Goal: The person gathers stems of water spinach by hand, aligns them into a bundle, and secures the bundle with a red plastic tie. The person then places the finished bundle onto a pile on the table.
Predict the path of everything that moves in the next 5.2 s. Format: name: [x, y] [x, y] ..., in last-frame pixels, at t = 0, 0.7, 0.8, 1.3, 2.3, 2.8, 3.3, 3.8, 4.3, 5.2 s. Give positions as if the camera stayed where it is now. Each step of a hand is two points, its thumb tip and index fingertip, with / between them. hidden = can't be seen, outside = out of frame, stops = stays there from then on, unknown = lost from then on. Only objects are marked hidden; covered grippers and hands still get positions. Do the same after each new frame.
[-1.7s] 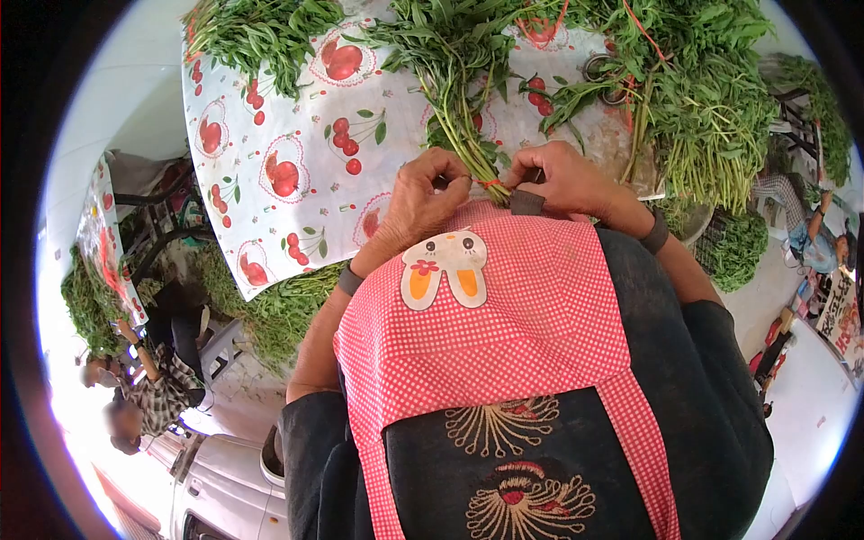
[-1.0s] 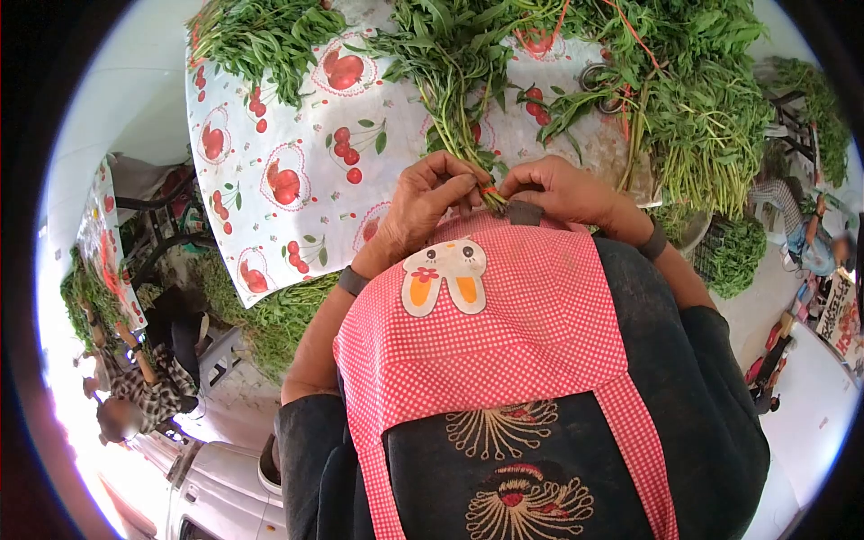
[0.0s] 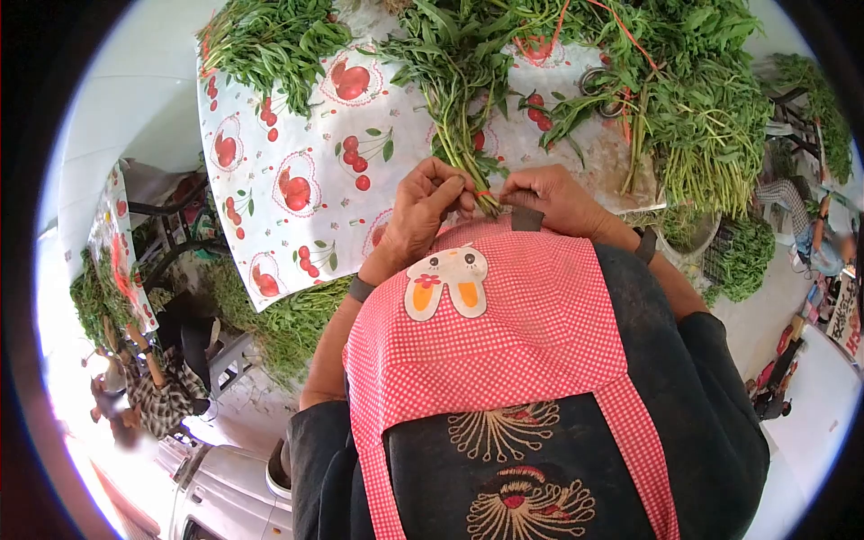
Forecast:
tied water spinach bundle: [452, 100] [447, 74] [432, 63] [569, 133] [509, 130] [471, 143] [449, 151] [448, 150] [432, 143] [247, 92]
left hand: [458, 176]/[461, 179] [466, 138]/[476, 142] [470, 138]/[469, 126] [467, 161]/[458, 132] [443, 181]/[439, 158] [388, 153]/[399, 115] [355, 135]/[378, 126] [347, 144]/[367, 137] [383, 140]/[405, 134] [187, 103]/[196, 97]
right hand: [506, 200]/[504, 198] [502, 178]/[497, 181] [498, 177]/[494, 170] [480, 160]/[475, 130] [496, 149]/[473, 111] [463, 166]/[455, 157] [468, 164]/[464, 141] [478, 168]/[462, 143] [457, 165]/[451, 136] [450, 95]/[440, 68]

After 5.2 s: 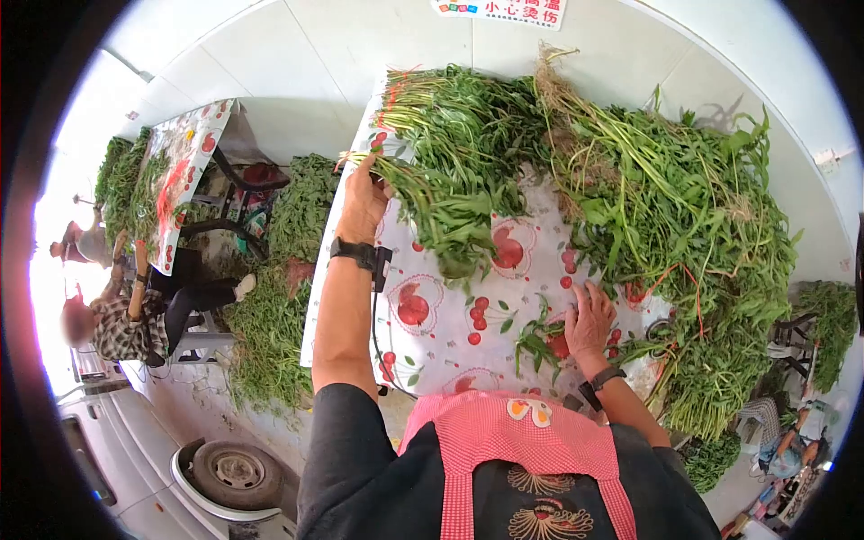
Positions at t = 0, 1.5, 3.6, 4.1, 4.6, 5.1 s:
tied water spinach bundle: [439, 205] [450, 193] [458, 196] stops
red plastic tie: [679, 267] [679, 267] [679, 267] [679, 267] [679, 267] [593, 314]
left hand: [373, 155]/[382, 156] [432, 145]/[400, 162] unknown

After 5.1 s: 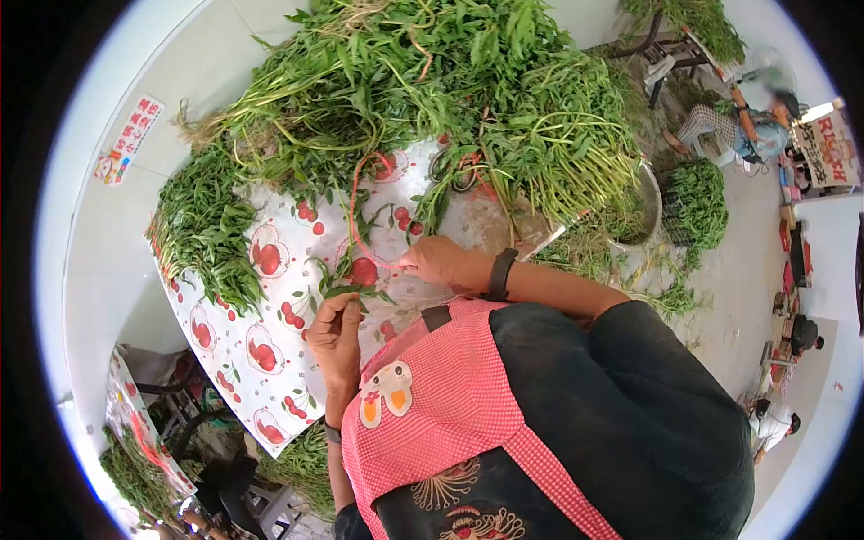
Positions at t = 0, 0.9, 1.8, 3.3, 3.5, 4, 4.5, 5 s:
red plastic tie: [354, 227] [313, 259] stops
small bunch of water spinach stems: hidden [498, 167] [387, 277] [359, 266] [361, 264] [361, 264] [352, 264] [358, 270]
left hand: [354, 306]/[355, 296] [393, 303]/[395, 293] [384, 257]/[392, 233] [343, 241]/[373, 237] [352, 240]/[378, 240] [341, 240]/[369, 223] [307, 239]/[332, 208] [324, 237]/[342, 226]
right hand: [406, 272]/[407, 267] [501, 205]/[513, 200] [402, 295]/[406, 293] [358, 230]/[360, 219] [350, 222]/[348, 209] [354, 209]/[351, 205] [355, 219]/[354, 219] [353, 218]/[353, 220]

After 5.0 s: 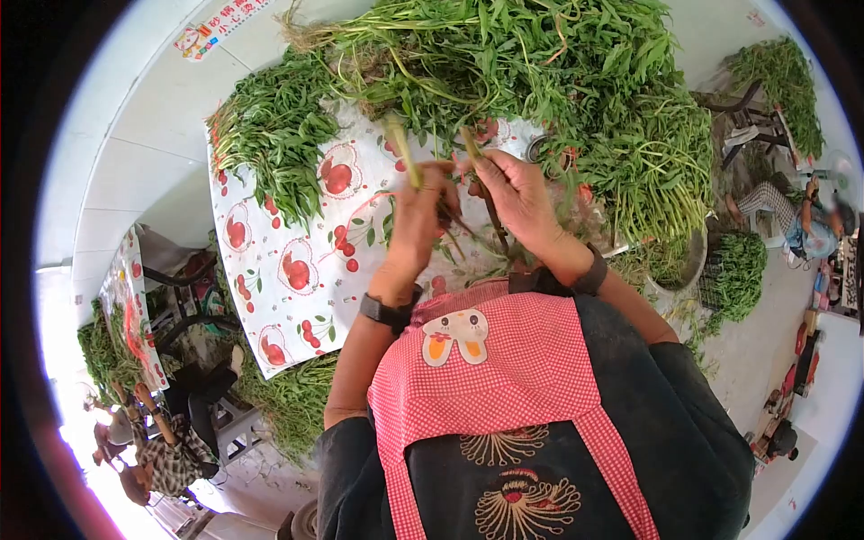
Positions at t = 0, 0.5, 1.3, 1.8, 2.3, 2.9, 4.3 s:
small bunch of water spinach stems: [456, 213] [471, 200] [488, 203] [505, 233] [500, 257] [513, 258] [523, 251]
left hand: [434, 169]/[451, 166] [477, 187]/[478, 173] [495, 206]/[500, 185] [510, 198]/[511, 197] [472, 171]/[482, 206] [496, 179]/[500, 211] [539, 206]/[538, 230]
right hand: [475, 161]/[468, 164] [470, 159]/[462, 146] [478, 154]/[468, 167] [488, 184]/[492, 181] [706, 167]/[705, 161] [680, 153]/[683, 157] [580, 184]/[579, 175]

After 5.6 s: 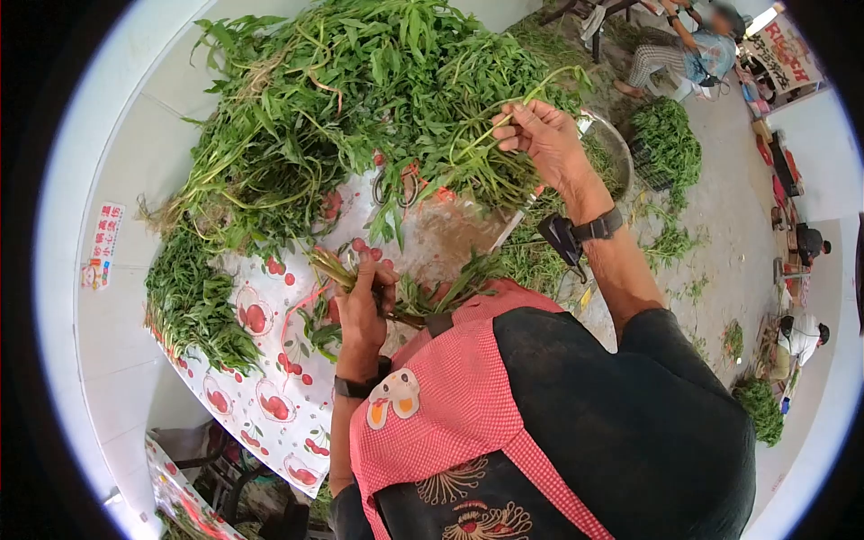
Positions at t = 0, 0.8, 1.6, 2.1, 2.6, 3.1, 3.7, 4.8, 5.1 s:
small bunch of water spinach stems: [394, 310] [352, 319] [360, 324] [350, 334] [344, 333] [355, 335] [351, 379] [336, 344] [347, 347]
long thin water spinach stem: [520, 108] [424, 215] [401, 193] [258, 79] hidden hidden hidden hidden hidden
left hand: [362, 254]/[384, 279] [328, 276]/[344, 267] [289, 303]/[297, 292] [281, 316]/[300, 309] [282, 319]/[301, 318] [288, 320]/[306, 321] [293, 363]/[314, 371] [333, 315]/[338, 309] [339, 315]/[341, 311]
right hand: [521, 104]/[509, 110] [389, 259]/[379, 268] [414, 172]/[400, 181] outside/[285, 18] outside [330, 1]/[336, 9] [319, 226]/[320, 219] [308, 320]/[283, 305] [319, 329]/[300, 307]

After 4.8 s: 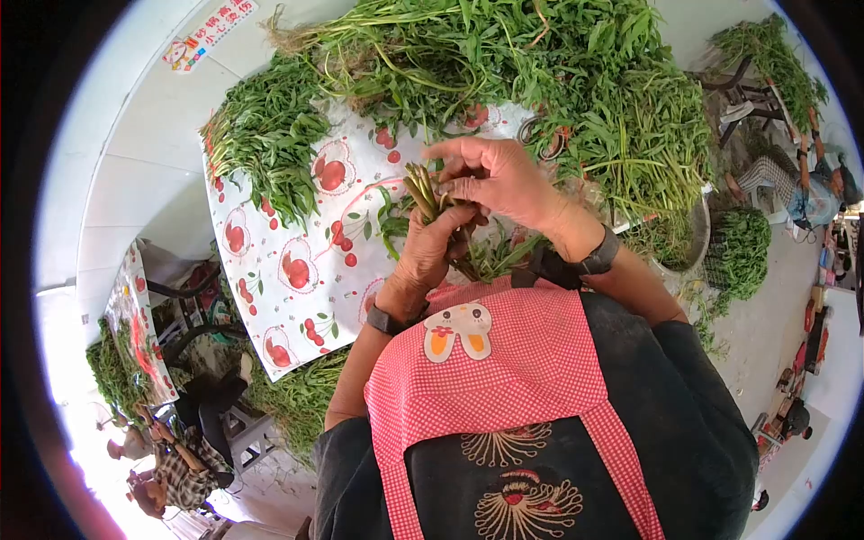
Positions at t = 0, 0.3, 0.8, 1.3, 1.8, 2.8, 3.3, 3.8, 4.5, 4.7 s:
small bunch of water spinach stems: [452, 232] [461, 241] [496, 232] [506, 244] [534, 234] [516, 224] stops
left hand: [466, 203]/[471, 201] [470, 207]/[472, 206] [491, 187]/[494, 194] [501, 178]/[490, 214] [562, 188]/[562, 177] [547, 190]/[547, 177] [547, 195]/[548, 192] [550, 207]/[548, 192] [544, 205]/[536, 199] [545, 207]/[542, 199]
right hand: [445, 191]/[425, 162] [451, 206]/[439, 175] [502, 188]/[499, 165] [663, 169]/[663, 161] [593, 169]/[593, 160] [571, 196]/[567, 189] [536, 192]/[537, 180] [533, 180]/[535, 172] [520, 178]/[523, 166] [519, 182]/[529, 177]

